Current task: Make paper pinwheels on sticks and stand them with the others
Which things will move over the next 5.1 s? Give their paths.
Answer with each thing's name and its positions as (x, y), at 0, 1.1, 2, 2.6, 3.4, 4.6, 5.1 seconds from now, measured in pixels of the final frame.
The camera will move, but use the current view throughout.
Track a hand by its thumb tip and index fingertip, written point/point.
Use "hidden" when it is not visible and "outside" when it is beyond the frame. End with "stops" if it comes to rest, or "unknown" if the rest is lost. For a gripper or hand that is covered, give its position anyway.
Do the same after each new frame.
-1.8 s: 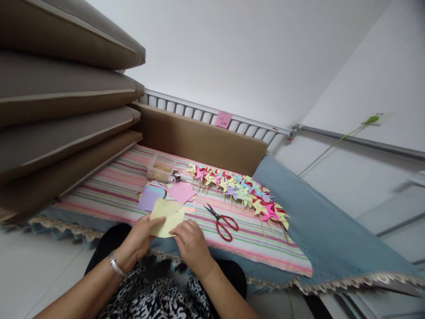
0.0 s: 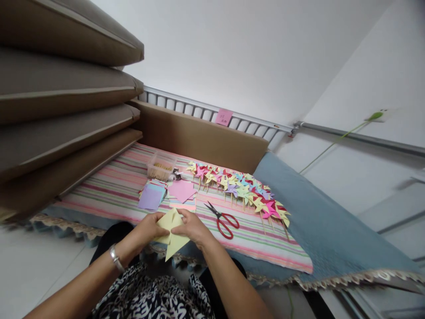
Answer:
yellow paper pinwheel: (172, 231) (171, 220) (168, 220) (168, 222) (174, 236) (172, 226) (167, 221)
left hand: (170, 233)/(175, 221) (173, 221)/(175, 220) (172, 224)/(173, 223) (171, 227)/(173, 229) (174, 240)/(175, 239) (174, 225)/(175, 221) (166, 220)/(166, 219)
right hand: (172, 231)/(170, 212) (174, 221)/(176, 209) (174, 231)/(171, 231) (173, 229)/(172, 231) (175, 237)/(174, 230) (170, 225)/(170, 221) (183, 231)/(183, 215)

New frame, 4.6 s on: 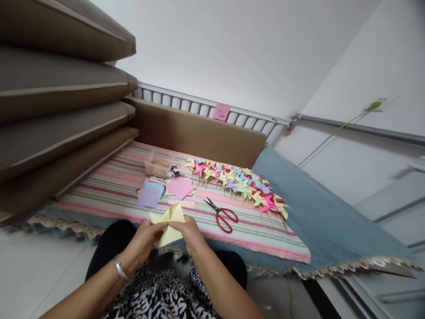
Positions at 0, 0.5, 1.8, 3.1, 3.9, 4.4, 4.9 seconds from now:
yellow paper pinwheel: (169, 222) (164, 218) (164, 225) (173, 238) (169, 221) (163, 219) (163, 220)
left hand: (171, 222)/(173, 218) (164, 217)/(163, 216) (169, 226)/(171, 222) (174, 236)/(174, 225) (173, 219)/(175, 219) (165, 217)/(165, 218) (166, 217)/(163, 220)
right hand: (168, 222)/(168, 218) (181, 228)/(181, 211) (171, 228)/(170, 228) (176, 235)/(168, 221) (171, 218)/(173, 207) (182, 236)/(174, 218) (178, 231)/(171, 230)

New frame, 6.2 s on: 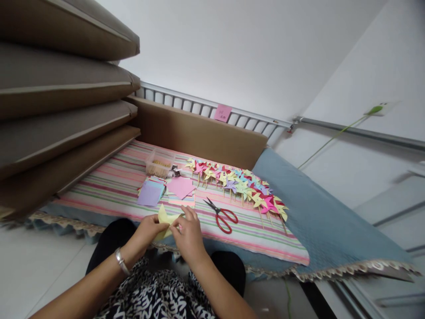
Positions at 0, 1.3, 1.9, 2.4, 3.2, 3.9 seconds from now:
yellow paper pinwheel: (166, 222) (166, 222) (169, 224) (165, 223) (161, 202) (146, 161)
left hand: (171, 225)/(171, 221) (171, 224)/(172, 224) (170, 223)/(172, 223) (170, 222)/(170, 223) (162, 202)/(161, 204) (148, 161)/(147, 162)
right hand: (174, 227)/(171, 227) (177, 223)/(180, 204) (173, 225)/(173, 224) (168, 226)/(171, 230) (169, 216)/(170, 215) (177, 173)/(178, 175)

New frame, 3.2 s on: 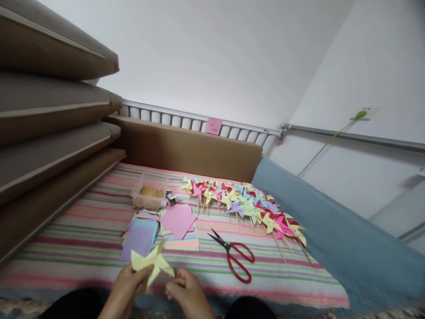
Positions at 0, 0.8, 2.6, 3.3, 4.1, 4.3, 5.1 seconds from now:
yellow paper pinwheel: (153, 263) (131, 196) (135, 194) (147, 205) (150, 207) stops
left hand: (155, 264)/(154, 264) (134, 197)/(133, 197) (137, 198)/(135, 197) (149, 207)/(148, 206) (151, 207)/(151, 206) stops
right hand: (167, 285)/(168, 281) (172, 201)/(173, 203) (171, 206)/(173, 207) (178, 226)/(180, 227) (184, 231)/(179, 230) (182, 231)/(179, 229) (167, 212)/(165, 213)

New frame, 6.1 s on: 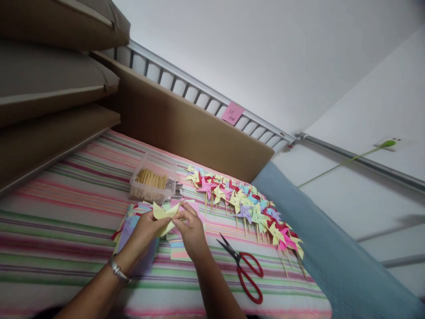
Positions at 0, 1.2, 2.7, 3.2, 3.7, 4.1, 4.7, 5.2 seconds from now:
yellow paper pinwheel: (166, 215) (168, 218) (168, 221) (169, 219) (168, 218) (141, 196) (127, 186) (112, 176)
left hand: (173, 217)/(173, 212) (174, 218)/(173, 214) (176, 221)/(172, 221) (175, 219)/(175, 215) (172, 217)/(171, 214) (147, 196)/(145, 196) (132, 189)/(127, 185) (115, 180)/(111, 175)
right hand: (175, 221)/(173, 221) (174, 218)/(176, 220) (175, 218)/(177, 220) (176, 218)/(176, 220) (182, 221)/(185, 211) (186, 231)/(184, 228) (177, 205)/(172, 204) (147, 185)/(147, 183)

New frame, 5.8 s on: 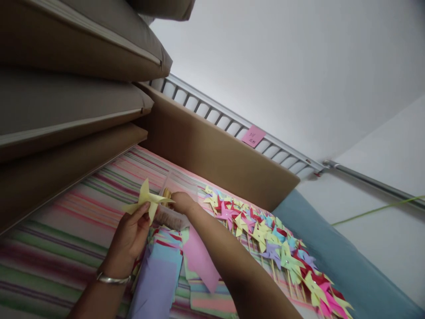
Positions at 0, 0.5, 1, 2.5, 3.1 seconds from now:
yellow paper pinwheel: (149, 200) (168, 223) outside hidden hidden
thin wooden stick: hidden (193, 196) outside hidden hidden
left hand: (149, 204)/(147, 200) (173, 225)/(173, 220) outside unknown
right hand: (167, 207)/(167, 203) (193, 199)/(187, 199) outside unknown

